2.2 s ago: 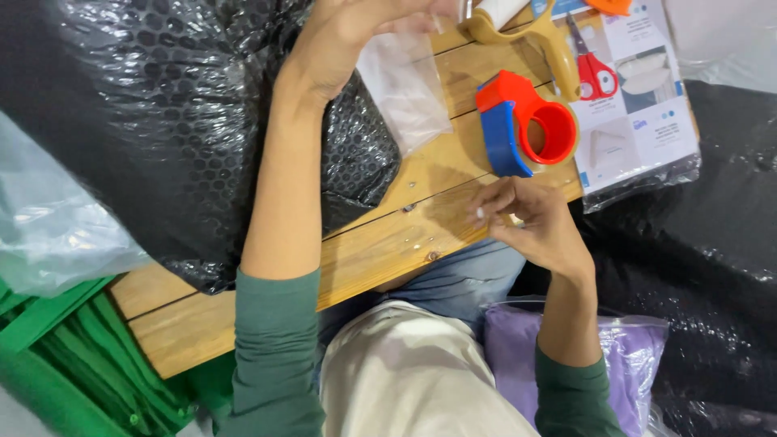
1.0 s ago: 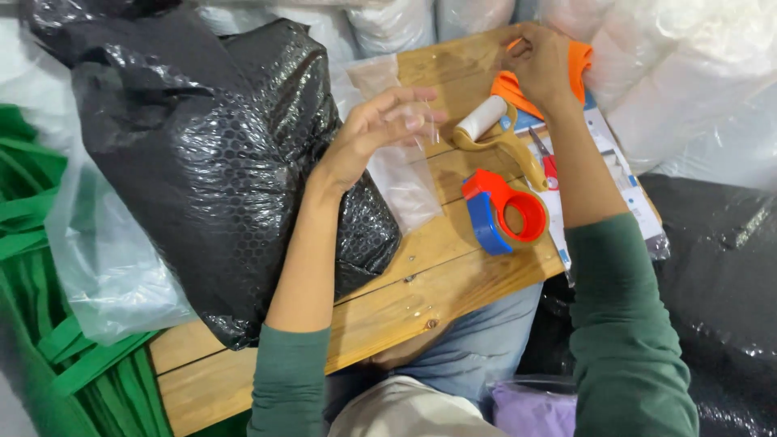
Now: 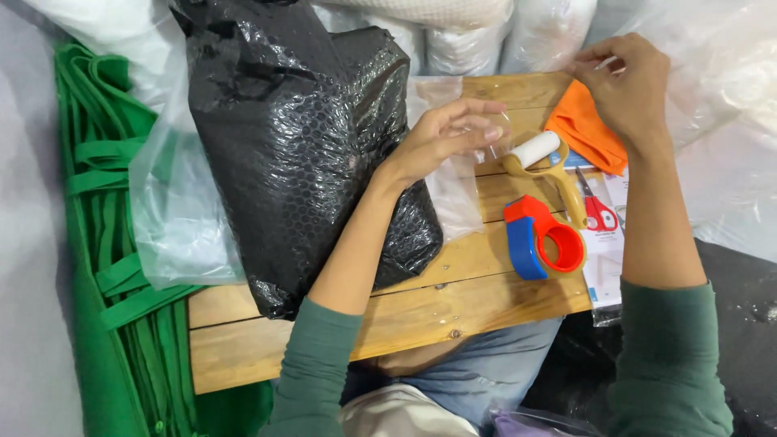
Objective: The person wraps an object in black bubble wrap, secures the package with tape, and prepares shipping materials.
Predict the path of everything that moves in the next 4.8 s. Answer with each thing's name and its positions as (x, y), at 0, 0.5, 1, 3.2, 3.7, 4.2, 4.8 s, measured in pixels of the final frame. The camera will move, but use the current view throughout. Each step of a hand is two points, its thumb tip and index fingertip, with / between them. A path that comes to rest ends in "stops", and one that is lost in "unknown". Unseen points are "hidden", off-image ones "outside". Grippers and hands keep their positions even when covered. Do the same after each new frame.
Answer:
black bubble-wrapped package: (306, 148) (306, 148) (306, 148) (306, 148) (306, 148) (330, 187) (325, 195)
strip of clear tape: (489, 146) (490, 157) (496, 159) (393, 305) (392, 306) (391, 308) (363, 276)
left hand: (494, 138)/(504, 113) (502, 148)/(501, 141) (496, 155)/(515, 132) unknown
right hand: (569, 67)/(578, 61) (519, 143)/(513, 122) (512, 155)/(507, 161) (401, 294)/(402, 295) (408, 305)/(402, 307) (399, 302)/(396, 303) (359, 264)/(355, 257)

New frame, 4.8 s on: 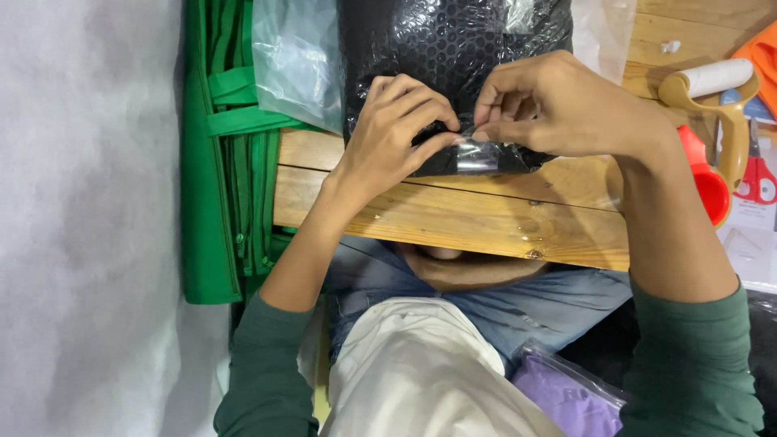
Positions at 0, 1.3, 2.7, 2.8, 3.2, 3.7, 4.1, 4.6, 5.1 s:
black bubble-wrapped package: (455, 55) (455, 55) (455, 54) (456, 55) (455, 51) (457, 41) (459, 36) (464, 20) (488, 28)
strip of clear tape: (476, 153) (471, 132) (464, 132) (464, 132) (465, 129) (472, 124) (472, 124) (472, 124) (668, 139)
left hand: (460, 132)/(452, 130) (429, 129)/(451, 131) (428, 125)/(474, 136) (430, 127)/(475, 136) (431, 129)/(474, 128) (445, 140)/(456, 93) (446, 138)/(448, 89) (417, 95)/(335, 25) (466, 250)/(393, 162)
right hand: (481, 134)/(478, 127) (474, 113)/(475, 111) (449, 108)/(476, 98) (447, 104)/(477, 97) (457, 101)/(505, 62) (489, 101)/(525, 69) (492, 157)/(524, 75) (538, 111)/(587, 71) (698, 90)/outside

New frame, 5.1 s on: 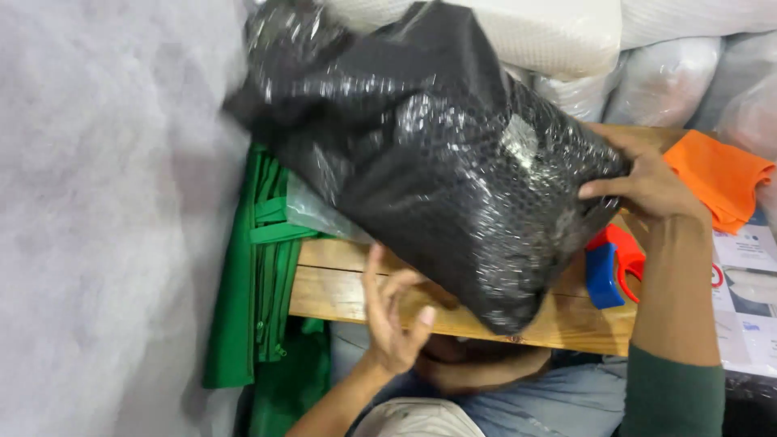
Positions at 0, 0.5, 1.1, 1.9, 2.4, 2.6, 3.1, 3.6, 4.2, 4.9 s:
black bubble-wrapped package: (437, 164) (450, 178) (466, 180) (469, 213) (464, 217) (464, 223) (456, 226) stops
strip of clear tape: (568, 225) (568, 141) (574, 137) hidden hidden hidden hidden hidden hidden hidden
left hand: (430, 308)/(376, 248) (396, 324)/(397, 312) (421, 103)/(395, 98) (404, 269)/(371, 237) (403, 309)/(418, 279) (426, 310)/(436, 296) (428, 304)/(435, 306) (433, 318)/(438, 326) (438, 301)/(413, 301) (441, 252)/(457, 235)
right hand: (578, 193)/(569, 131) (554, 155)/(588, 135) (489, 238)/(495, 231) (549, 208)/(568, 190) (532, 301)/(504, 272) (514, 294)/(500, 283) (500, 317)/(490, 278) (477, 319)/(469, 290) (460, 347)/(437, 339) (430, 337)/(425, 331)

